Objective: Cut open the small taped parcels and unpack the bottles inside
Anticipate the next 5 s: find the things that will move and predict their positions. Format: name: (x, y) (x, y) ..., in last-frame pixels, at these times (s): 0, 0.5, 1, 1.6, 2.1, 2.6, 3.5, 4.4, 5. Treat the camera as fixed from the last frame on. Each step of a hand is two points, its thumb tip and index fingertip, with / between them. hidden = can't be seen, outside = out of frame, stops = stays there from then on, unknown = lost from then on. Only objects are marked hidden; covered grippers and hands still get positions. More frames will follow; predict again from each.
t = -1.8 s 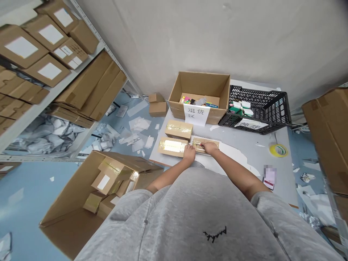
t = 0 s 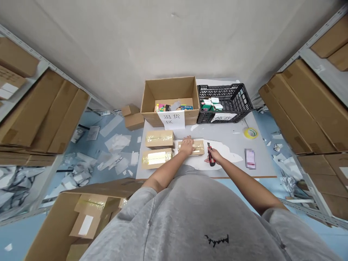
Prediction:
red and black utility knife: (210, 154) (204, 156) (206, 153) (203, 157) (202, 155) (202, 155) (208, 158) (207, 146) (207, 150)
left hand: (195, 148)/(193, 140) (199, 149)/(199, 140) (199, 148)/(199, 140) (199, 147)/(199, 141) (200, 148)/(199, 141) (200, 147)/(199, 142) (200, 147)/(199, 141) (195, 146)/(196, 148) (200, 156)/(199, 148)
right hand: (208, 148)/(207, 151) (204, 150)/(202, 153) (202, 150)/(205, 151) (203, 150)/(202, 153) (203, 150)/(201, 151) (203, 149)/(201, 151) (206, 151)/(205, 154) (201, 145)/(204, 145) (202, 147)/(205, 148)

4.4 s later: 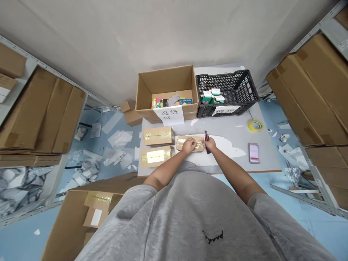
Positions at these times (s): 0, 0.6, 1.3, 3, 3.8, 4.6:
red and black utility knife: (207, 142) (208, 146) (210, 155) (209, 144) (209, 146) (206, 145)
left hand: (195, 142)/(196, 144) (201, 153)/(199, 145) (202, 153)/(198, 145) unknown
right hand: (201, 141)/(205, 141) (202, 143)/(206, 144) (206, 149)/(205, 150) (201, 151)/(210, 142) (201, 145)/(207, 142) (198, 145)/(205, 141)

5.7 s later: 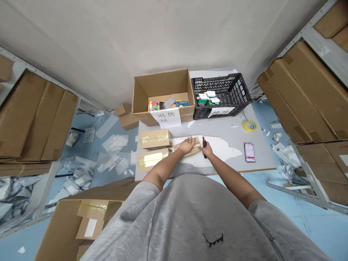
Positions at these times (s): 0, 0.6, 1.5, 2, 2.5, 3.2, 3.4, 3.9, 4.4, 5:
red and black utility knife: (204, 147) (203, 152) (199, 153) (199, 151) (197, 150) (198, 149) (198, 151) (207, 145) (206, 145) (204, 144)
left hand: (193, 145)/(195, 139) (195, 145)/(195, 139) (196, 144)/(195, 139) (196, 143)/(195, 138) (195, 141)/(195, 138) (195, 141)/(194, 138) (194, 139)/(193, 139) (197, 147)/(196, 139) (198, 157)/(197, 145) (199, 155)/(196, 147)
right hand: (198, 147)/(203, 143) (202, 148)/(201, 149) (199, 147)/(198, 148) (199, 146)/(198, 148) (198, 145)/(197, 147) (198, 145)/(197, 147) (198, 147)/(197, 148) (204, 141)/(204, 143) unknown

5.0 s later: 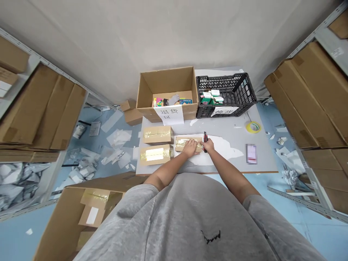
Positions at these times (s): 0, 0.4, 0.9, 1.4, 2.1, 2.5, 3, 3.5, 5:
red and black utility knife: (205, 142) (206, 142) (207, 154) (207, 155) (207, 154) (207, 155) (206, 154) (212, 144) hidden
left hand: (199, 153)/(197, 145) (201, 152)/(197, 144) (202, 152)/(198, 145) (202, 153)/(199, 146) (201, 151)/(198, 145) (200, 145)/(199, 144) (198, 145)/(197, 139) (191, 150)/(187, 137) (191, 154)/(181, 141)
right hand: (198, 141)/(204, 141) (203, 139)/(205, 140) (206, 150)/(205, 146) (205, 151)/(204, 147) (205, 151)/(205, 147) (205, 151)/(205, 147) (206, 152)/(205, 148) (209, 148)/(213, 142) (199, 155)/(202, 140)

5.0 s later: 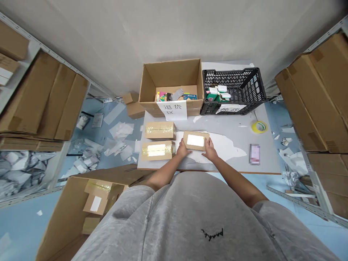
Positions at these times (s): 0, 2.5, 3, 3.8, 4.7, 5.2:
small taped cardboard parcel: (196, 141) (194, 133) (194, 137) (195, 142) (194, 141) (194, 146)
left hand: (193, 151)/(183, 138) (192, 143)/(183, 135) (189, 136)/(181, 132) (194, 152)/(198, 138) (195, 152)/(196, 134) (197, 150)/(196, 141)
right hand: (201, 153)/(205, 138) (200, 143)/(204, 136) (205, 135)/(206, 139) (202, 141)/(205, 135) (204, 136)/(204, 134) (205, 136)/(204, 140)

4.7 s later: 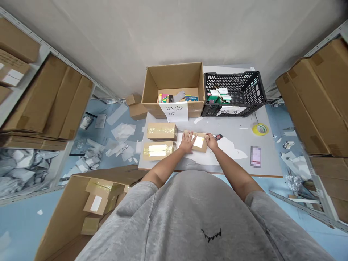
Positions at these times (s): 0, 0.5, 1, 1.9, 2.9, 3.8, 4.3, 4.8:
red and black utility knife: (217, 138) (217, 138) (217, 138) (220, 138) (190, 139) (207, 142) (215, 143) (213, 146)
left hand: (195, 153)/(197, 135) (197, 151)/(197, 142) (197, 142)/(189, 133) (191, 143)/(181, 139) (186, 142)/(183, 143) (186, 143)/(182, 144) unknown

